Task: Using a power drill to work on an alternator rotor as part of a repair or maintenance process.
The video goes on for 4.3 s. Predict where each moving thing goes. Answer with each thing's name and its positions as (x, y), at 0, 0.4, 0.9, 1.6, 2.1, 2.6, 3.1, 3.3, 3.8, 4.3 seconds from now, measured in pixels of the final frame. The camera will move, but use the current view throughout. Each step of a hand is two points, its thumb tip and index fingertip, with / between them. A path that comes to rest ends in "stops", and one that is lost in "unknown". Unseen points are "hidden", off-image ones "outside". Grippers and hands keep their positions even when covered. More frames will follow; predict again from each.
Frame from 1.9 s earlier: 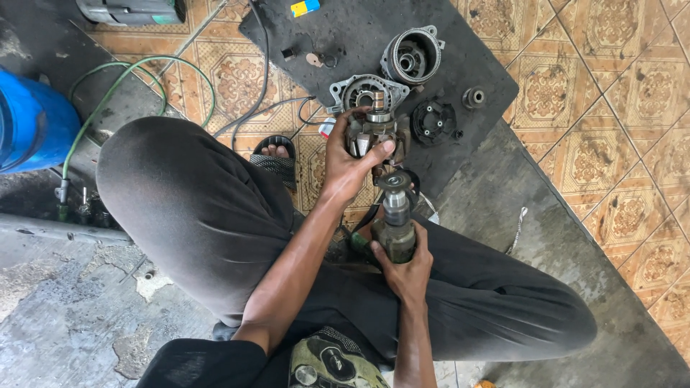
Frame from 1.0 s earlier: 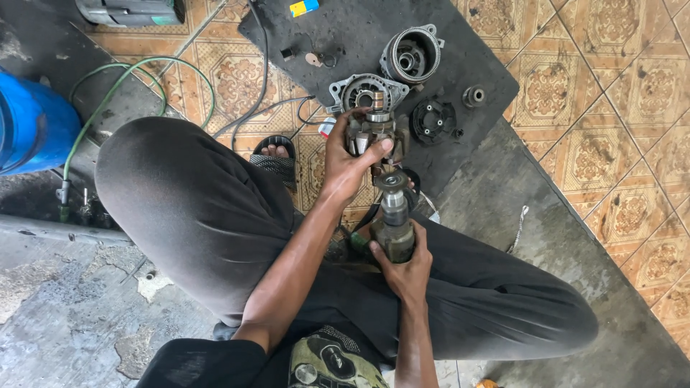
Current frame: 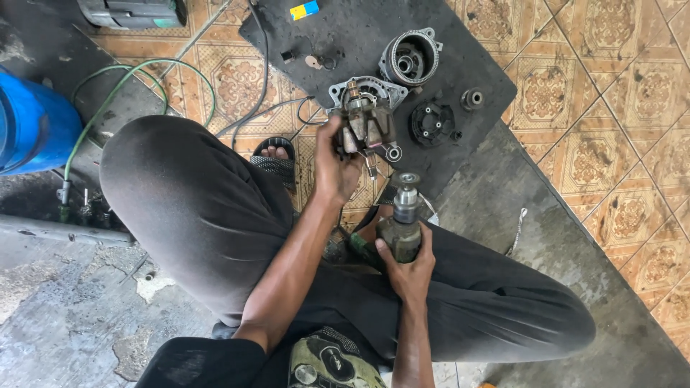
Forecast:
green power drill with wire brush: (401, 233) (400, 236) (404, 239) (394, 240) (389, 240) stops
left hand: (334, 117)/(347, 113) (339, 112)/(357, 110) (320, 108)/(373, 108) (332, 118)/(349, 111) (347, 134)/(350, 125) (361, 128)/(360, 114) stops
right hand: (375, 241)/(411, 219) (373, 243)/(409, 220) (379, 244)/(414, 222) (370, 251)/(404, 223) stops

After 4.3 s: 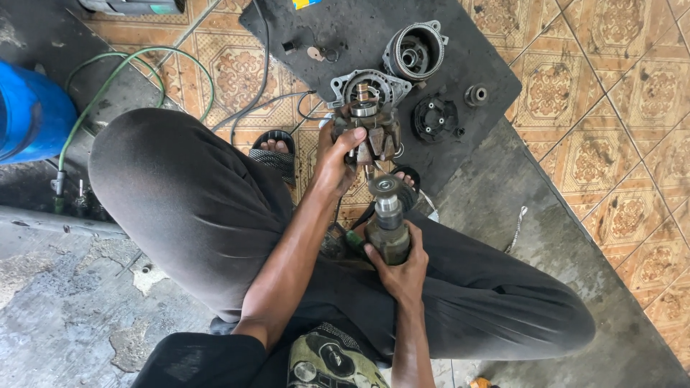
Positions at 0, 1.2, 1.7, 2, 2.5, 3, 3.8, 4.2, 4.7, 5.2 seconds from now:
left hand: (370, 123)/(361, 113) (367, 121)/(362, 112) (372, 124)/(363, 113) (374, 128)/(367, 112) (373, 134)/(363, 110) (370, 136)/(362, 111) (351, 110)/(360, 103) (335, 109)/(353, 105) (355, 116)/(361, 113) (363, 122)/(363, 112)

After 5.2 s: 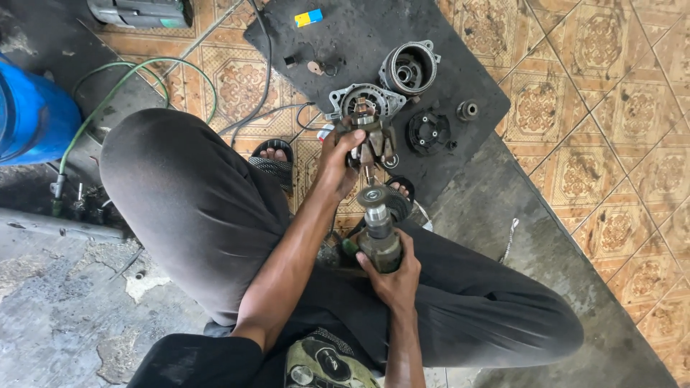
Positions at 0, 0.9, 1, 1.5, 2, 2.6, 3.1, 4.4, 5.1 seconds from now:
left hand: (360, 130)/(360, 121) (360, 135)/(356, 107) (362, 136)/(359, 104) (367, 148)/(363, 114) (365, 139)/(365, 111) (355, 134)/(358, 110) (366, 142)/(368, 114) (366, 138)/(368, 117) (350, 130)/(365, 114)

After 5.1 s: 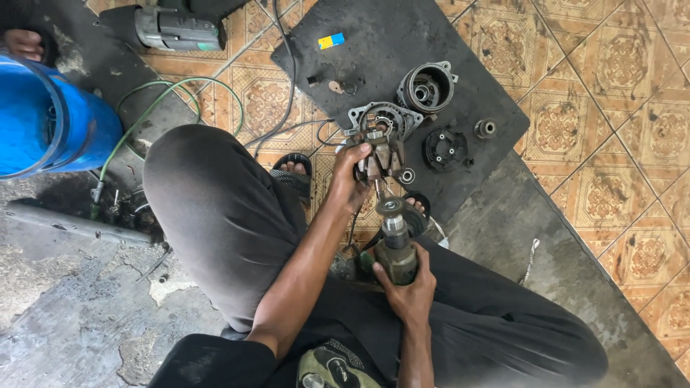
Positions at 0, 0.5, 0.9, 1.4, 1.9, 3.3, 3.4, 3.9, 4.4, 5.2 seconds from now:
metal alternator rotor: (375, 154) (384, 159) (381, 158) (373, 153) (380, 151) (381, 150) (383, 151) (390, 157) (395, 163) (370, 150)
green power drill with wire brush: (396, 258) (397, 257) (398, 257) (397, 258) (400, 257) (397, 257) (398, 256) (402, 255) (400, 256) (412, 255)
left hand: (367, 145)/(381, 130) (378, 155)/(383, 142) (376, 151)/(384, 138) (335, 137)/(364, 143) (361, 135)/(368, 138) (375, 143)/(373, 139) (378, 144)/(378, 141) (388, 149)/(382, 131) (401, 162)/(389, 133) (365, 140)/(358, 130)
right hand: (377, 268)/(407, 242) (376, 266)/(407, 240) (378, 266)/(409, 241) (378, 268)/(409, 243) (382, 265)/(413, 245) (378, 267)/(407, 243) (379, 267)/(408, 243) (381, 265)/(412, 240) (380, 265)/(410, 241) (389, 260)/(427, 241)

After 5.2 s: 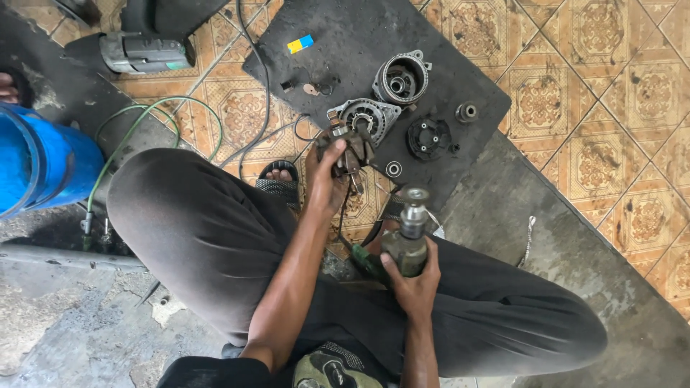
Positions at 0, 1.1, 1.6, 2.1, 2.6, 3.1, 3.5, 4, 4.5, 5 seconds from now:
metal alternator rotor: (347, 149) (363, 190) stops
green power drill with wire brush: (403, 248) (412, 241) (411, 248) (413, 243) (416, 244) (409, 234) (365, 182) (278, 121) (231, 77) (202, 122)
left hand: (339, 139)/(334, 130) (371, 209)/(368, 173) (395, 225)/(375, 244) (357, 252)/(363, 241) (353, 253)/(376, 230) (406, 269)/(388, 194) (379, 230)/(343, 157) (328, 139)/(274, 87) (271, 102)/(232, 59) (231, 148)/(217, 105)
right hand: (380, 255)/(417, 232) (400, 244)/(419, 229) (416, 235)/(427, 223) (425, 231)/(435, 220) (429, 232)/(436, 219) (414, 222)/(419, 208) (368, 175)/(379, 162) (260, 134)/(284, 108) (258, 158)/(273, 119) (292, 154)/(299, 131)

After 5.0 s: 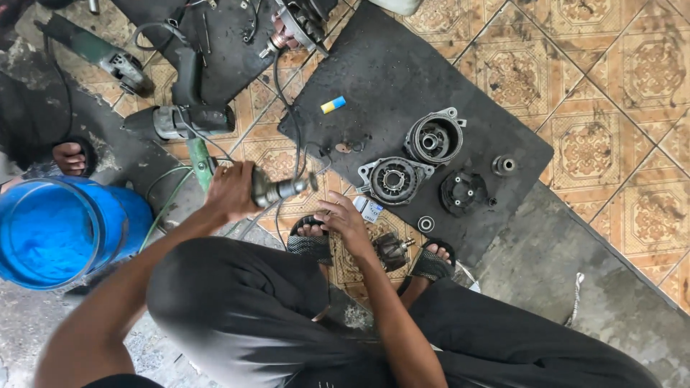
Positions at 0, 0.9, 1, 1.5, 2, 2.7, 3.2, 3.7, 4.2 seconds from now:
green power drill with wire brush: (239, 186) (230, 202) stops
left hand: (265, 210)/(253, 169) (254, 219)/(244, 182) (254, 219)/(245, 181) (251, 222)/(247, 181) (276, 172)/(266, 133) (397, 213)/(383, 165) (401, 213)/(401, 159) (386, 175)/(366, 163) (379, 185)/(370, 165)
right hand: (323, 219)/(330, 192) (333, 221)/(337, 198) (334, 219)/(337, 198) (352, 213)/(357, 193) (437, 208)/(444, 199) (413, 229)/(432, 217) (413, 230)/(432, 214) (403, 217)/(427, 202) (412, 217)/(434, 201)

